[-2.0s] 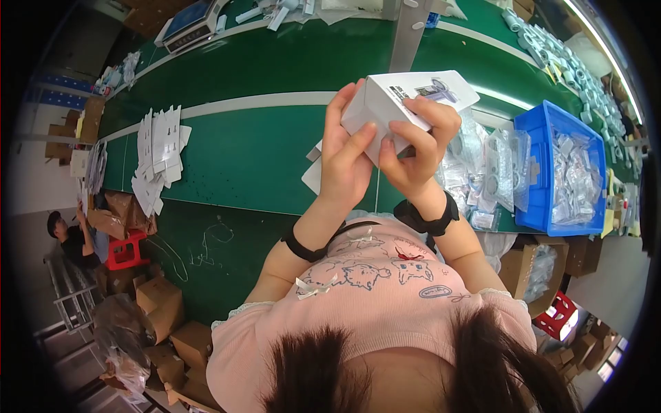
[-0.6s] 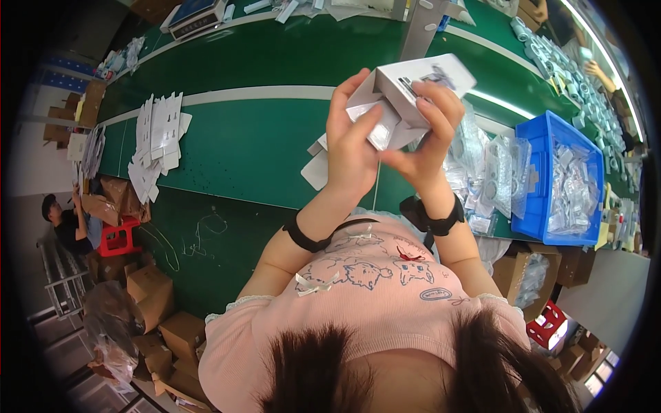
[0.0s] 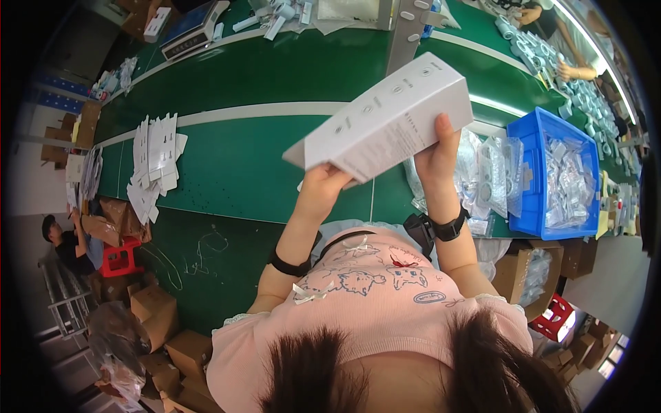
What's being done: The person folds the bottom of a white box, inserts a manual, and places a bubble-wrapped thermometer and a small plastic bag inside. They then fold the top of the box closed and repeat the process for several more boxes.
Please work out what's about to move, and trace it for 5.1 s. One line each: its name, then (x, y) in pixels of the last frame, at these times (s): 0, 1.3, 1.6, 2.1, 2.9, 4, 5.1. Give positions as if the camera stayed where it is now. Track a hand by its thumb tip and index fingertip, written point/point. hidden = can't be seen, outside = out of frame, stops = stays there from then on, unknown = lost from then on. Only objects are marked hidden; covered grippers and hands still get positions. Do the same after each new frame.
white product box: (382, 119) (357, 190) (356, 200) (358, 196) (355, 202) (342, 185) (417, 107)
white product box: (309, 183) (309, 183) (309, 183) (309, 183) (309, 183) hidden (345, 143)
left hand: (354, 173)/(353, 139) (333, 200)/(320, 166) (335, 209)/(324, 175) (317, 202)/(320, 174) unknown
right hand: (445, 116)/(448, 90) (364, 248)/(411, 151) (363, 250)/(409, 130) (364, 242)/(400, 128) (378, 237)/(386, 172) (362, 231)/(362, 186) (426, 137)/(394, 133)

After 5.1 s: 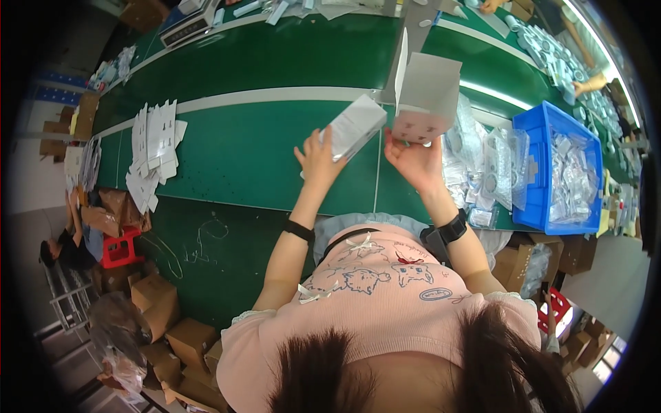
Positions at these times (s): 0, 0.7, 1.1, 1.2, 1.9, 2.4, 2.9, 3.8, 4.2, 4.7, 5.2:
white product box: (427, 95) (353, 102) (404, 106) (401, 105) (365, 130) (383, 131) (391, 124) (384, 118) (389, 120) (497, 46) (466, 33)
white product box: (351, 128) (287, 138) (287, 138) (287, 138) (287, 138) (287, 138) (287, 138) (287, 138) (293, 122) (291, 145) (307, 153)
bubble-wrapped device: (464, 124) (464, 124) (456, 137) (455, 134) (405, 88) (386, 131) (391, 125) hidden hidden hidden hidden
small plastic accessory bag: hidden hidden hidden hidden hidden (469, 128) (451, 123) (387, 141) (394, 146) hidden hidden
left hand: (340, 159)/(323, 128) (367, 126)/(300, 89) (390, 145)/(382, 103) (389, 146)/(381, 107) (375, 148)/(345, 125) (381, 164)/(353, 140) (379, 143)/(371, 138) (376, 134)/(368, 133) (302, 135)/(281, 108) (317, 163)/(331, 136) (385, 192)/(396, 169)
right hand: (435, 126)/(402, 120) (429, 136)/(428, 117) (446, 116)/(458, 105) (447, 117)/(458, 105) (397, 106)/(412, 85) (464, 144)/(464, 127) (454, 126)/(465, 109) (394, 161)/(397, 147) (394, 156)/(416, 111) (491, 70)/(499, 63) (479, 64)/(501, 55)

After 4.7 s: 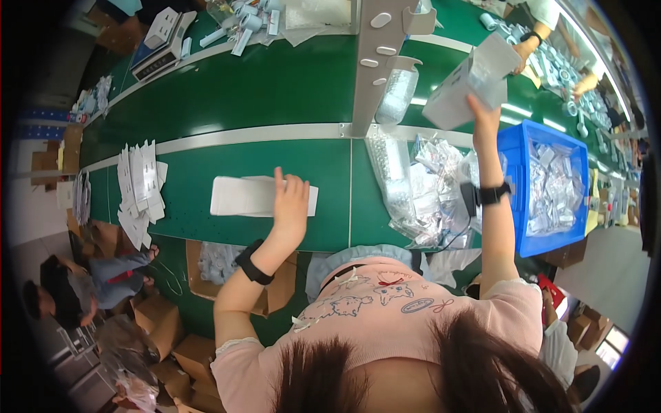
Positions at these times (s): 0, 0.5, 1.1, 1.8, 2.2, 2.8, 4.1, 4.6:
white product box: (470, 85) (284, 70) stops
white product box: (263, 196) (278, 205) (285, 183) (383, 186) (372, 163) (356, 161) (365, 156) (419, 69)
bubble-wrapped device: (398, 95) (398, 95) (418, 127) (439, 163) (376, 160) (359, 166) (364, 159) hidden
small plastic accessory bag: hidden hidden hidden hidden hidden (423, 150) (370, 168) hidden
left hand: (292, 204)/(303, 177) (354, 234)/(363, 215) (316, 196)/(276, 186) (396, 214)/(368, 191) (389, 193)/(352, 172) (355, 189)/(337, 172) (373, 183)/(340, 148) (374, 195)/(372, 173)
right hand: (467, 96)/(477, 84) (455, 86)/(479, 76) (373, 81)/(388, 65) (433, 175)/(479, 158) (400, 189)/(404, 166) (425, 151)/(425, 137) (371, 191)/(371, 137) (412, 79)/(432, 54)

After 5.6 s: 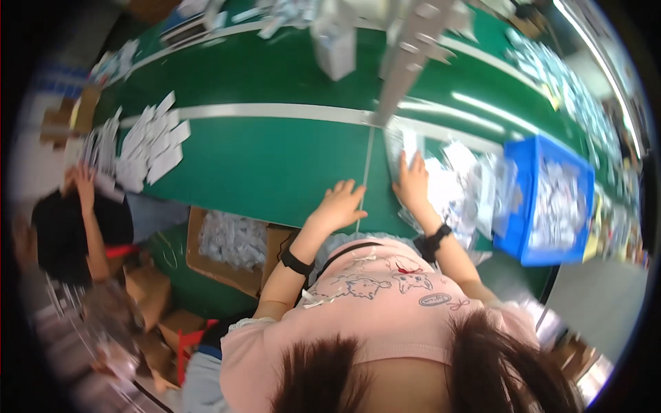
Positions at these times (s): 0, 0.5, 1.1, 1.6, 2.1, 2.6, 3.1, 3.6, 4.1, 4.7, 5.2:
white product box: hidden hidden hidden hidden hidden hidden hidden (241, 117) (241, 117) (241, 117) (271, 122)
bubble-wrapped device: (405, 147) (405, 147) (405, 147) (405, 147) (405, 147) (405, 147) (410, 160) (419, 160) (505, 193) (473, 193) (473, 193)
left hand: (363, 214)/(362, 187) (405, 178)/(408, 144) unknown
right hand: (396, 183)/(406, 151) (493, 176)/(509, 158) (469, 189)/(484, 171) (475, 191)/(487, 174) (523, 216)/(540, 198) (517, 217)/(534, 200) (475, 235)/(483, 228) (445, 232)/(451, 227) (499, 190)/(516, 172) (483, 199)/(490, 170) (451, 178)/(454, 158)

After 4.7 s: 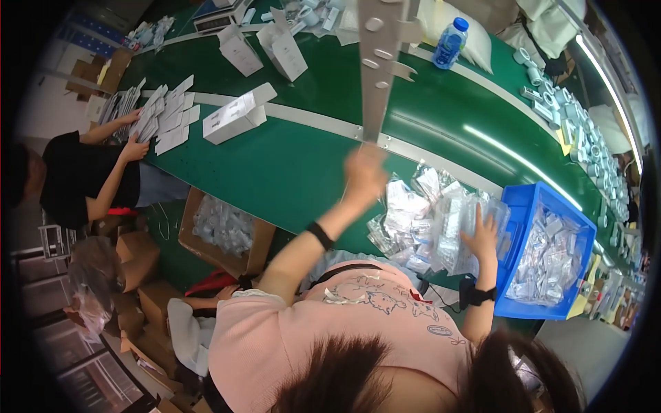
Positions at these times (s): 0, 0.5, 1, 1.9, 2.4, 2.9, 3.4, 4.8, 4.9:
white product box: (238, 116) (265, 122) (376, 178) (378, 177) (369, 185) (366, 180) (364, 178) (414, 157) (439, 134)
bubble-wrapped device: (454, 229) (454, 229) (446, 221) (391, 175) (371, 188) hidden hidden hidden hidden
small plastic accessory bag: hidden hidden hidden hidden (435, 178) (374, 197) (380, 192) hidden hidden
left hand: (382, 171)/(385, 154) (265, 137)/(258, 94) (365, 214)/(369, 169) (389, 212)/(363, 180) (364, 209)/(351, 177) (360, 187)/(358, 179) (361, 179)/(358, 177) (368, 190)/(358, 176) (353, 193)/(343, 178)
right hand: (467, 236)/(480, 206) (429, 207)/(436, 187) (445, 206)/(462, 197) (404, 181)/(419, 160) (432, 181)/(440, 165) (382, 206)/(383, 197) (381, 205)/(383, 204) (432, 164)/(461, 145) (454, 132)/(481, 124)

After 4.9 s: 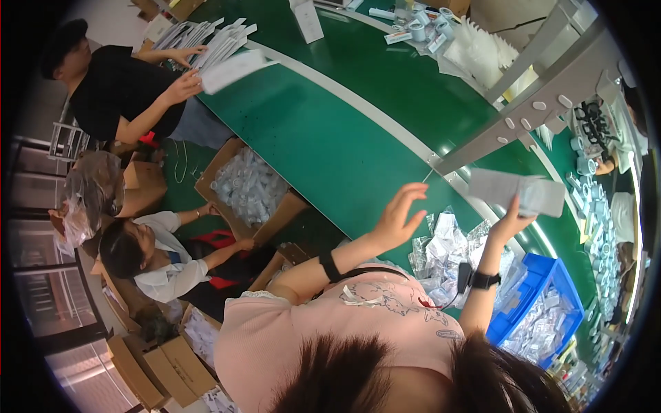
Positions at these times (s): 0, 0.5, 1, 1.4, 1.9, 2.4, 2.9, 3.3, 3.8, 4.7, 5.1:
white product box: (514, 193) (508, 152) stops
white product box: (233, 71) (319, 100) (346, 136) (472, 255) (494, 258) (497, 251) (499, 263) (505, 248) (505, 252) (509, 247) (556, 207)
white product box: hidden hidden hidden hidden hidden hidden hidden hidden (264, 95) (264, 95) (315, 135)
bubble-wrapped device: (496, 281) (496, 281) (496, 281) (496, 281) (489, 287) (487, 284) (519, 247) (470, 233) (472, 233) hidden hidden
small plastic accessory bag: hidden hidden hidden hidden hidden hidden hidden (497, 244) (495, 236) (457, 241) (509, 200)
left hand: (425, 213)/(424, 197) (330, 128)/(316, 96) (336, 158)/(326, 139) (409, 267)/(403, 229) (438, 260)/(455, 213) (446, 248)/(454, 211) (452, 256)/(447, 222) (454, 247)/(447, 216) (456, 231)/(453, 225) (450, 214)/(448, 204) (324, 145)/(315, 107)
right hand: (513, 193)/(533, 195) (505, 164)/(537, 169) (483, 228)/(492, 216) (415, 263)/(455, 211) (490, 252)/(508, 244) (501, 269)/(515, 262) (518, 240)/(540, 234) (507, 232)/(519, 221) (498, 242)/(505, 238) (450, 251)/(484, 225) (495, 208)/(530, 193)

